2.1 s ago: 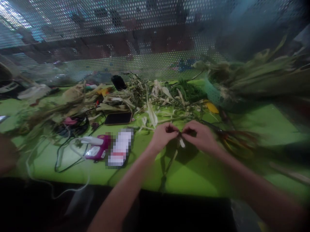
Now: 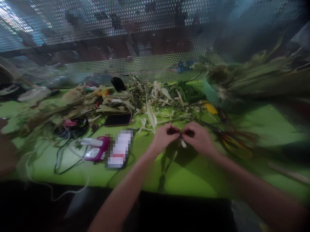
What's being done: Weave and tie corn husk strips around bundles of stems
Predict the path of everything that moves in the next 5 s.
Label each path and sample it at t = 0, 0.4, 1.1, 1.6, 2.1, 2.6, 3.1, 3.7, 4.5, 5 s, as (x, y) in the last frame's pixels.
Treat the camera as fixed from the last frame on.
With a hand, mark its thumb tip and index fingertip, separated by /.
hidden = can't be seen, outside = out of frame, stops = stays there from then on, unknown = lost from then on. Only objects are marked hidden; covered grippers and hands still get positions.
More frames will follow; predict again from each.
small woven corn husk and stem bundle: (182, 139) (181, 139) (181, 139) (179, 139) (180, 138) (182, 137) (182, 135) (181, 131) stops
left hand: (180, 135)/(179, 131) (179, 133)/(180, 132) (179, 134)/(178, 132) (178, 133)/(177, 132) (177, 132)/(177, 131) (178, 130)/(177, 127) (178, 131)/(178, 131) (178, 129)/(176, 128) (176, 127)/(175, 126) (179, 129)/(179, 128)
right hand: (184, 134)/(184, 136) (184, 134)/(184, 136) (184, 132)/(183, 133) (182, 133)/(182, 134) (180, 135)/(182, 135) (184, 133)/(183, 132) (184, 130)/(184, 128) (181, 132)/(181, 134) (179, 130)/(182, 133) (183, 130)/(183, 124)

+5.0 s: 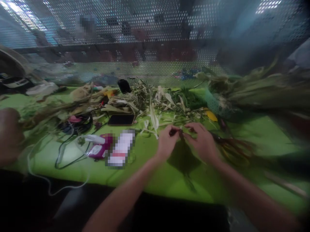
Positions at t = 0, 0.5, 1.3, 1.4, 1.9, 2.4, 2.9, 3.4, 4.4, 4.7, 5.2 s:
small woven corn husk and stem bundle: (182, 134) (183, 132) (182, 138) (182, 138) (182, 137) (184, 141) (186, 141) (184, 140) (182, 139) stops
left hand: (180, 133)/(180, 132) (181, 132)/(180, 132) (183, 134)/(182, 134) (183, 134)/(182, 135) (180, 136)/(178, 134) (185, 141)/(183, 139) (183, 138)/(182, 136) (183, 138)/(181, 136) (180, 137)/(179, 134) stops
right hand: (184, 134)/(184, 128) (188, 131)/(187, 132) (187, 132)/(187, 134) (187, 132)/(187, 133) (185, 135)/(184, 135) (185, 137)/(185, 138) (187, 134)/(183, 131) (187, 136)/(185, 137) stops

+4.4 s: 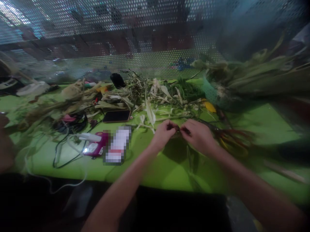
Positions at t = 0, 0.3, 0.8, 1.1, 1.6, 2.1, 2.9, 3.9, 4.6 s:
right hand: (183, 130)/(182, 132) (182, 131)/(182, 132) (183, 130)/(181, 130) (183, 130)/(182, 132) (183, 130)/(183, 132) (183, 130)/(183, 132) (182, 130)/(181, 127) (187, 129)/(186, 130) (184, 125)/(185, 125)

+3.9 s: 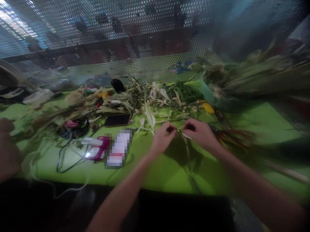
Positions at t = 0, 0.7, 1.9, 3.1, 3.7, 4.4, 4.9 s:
small woven corn husk and stem bundle: (182, 134) (181, 132) (180, 131) (179, 132) (179, 131) (180, 124) (180, 125)
left hand: (175, 131)/(176, 131) (175, 129)/(175, 129) (180, 132)/(178, 128) (178, 136)/(179, 134) (179, 131)/(178, 131) (181, 135)/(178, 122) (179, 129)/(178, 127)
right hand: (185, 131)/(185, 131) (183, 127)/(184, 127) (182, 128)/(182, 129) (183, 127)/(183, 129) (181, 126)/(183, 127) (183, 124)/(185, 125) (183, 126)/(184, 124)

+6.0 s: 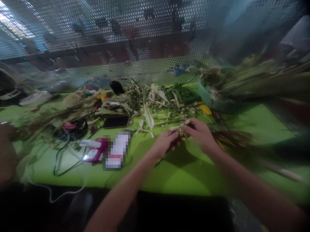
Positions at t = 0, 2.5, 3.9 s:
small woven corn husk and stem bundle: (180, 131) (170, 131) (169, 128)
yellow and orange handled scissors: (223, 137) (220, 131) (194, 144)
left hand: (182, 131)/(182, 136) (172, 126)/(172, 126) (174, 129)/(174, 129)
right hand: (180, 126)/(185, 129) (222, 135)/(218, 124) (193, 146)/(190, 131)

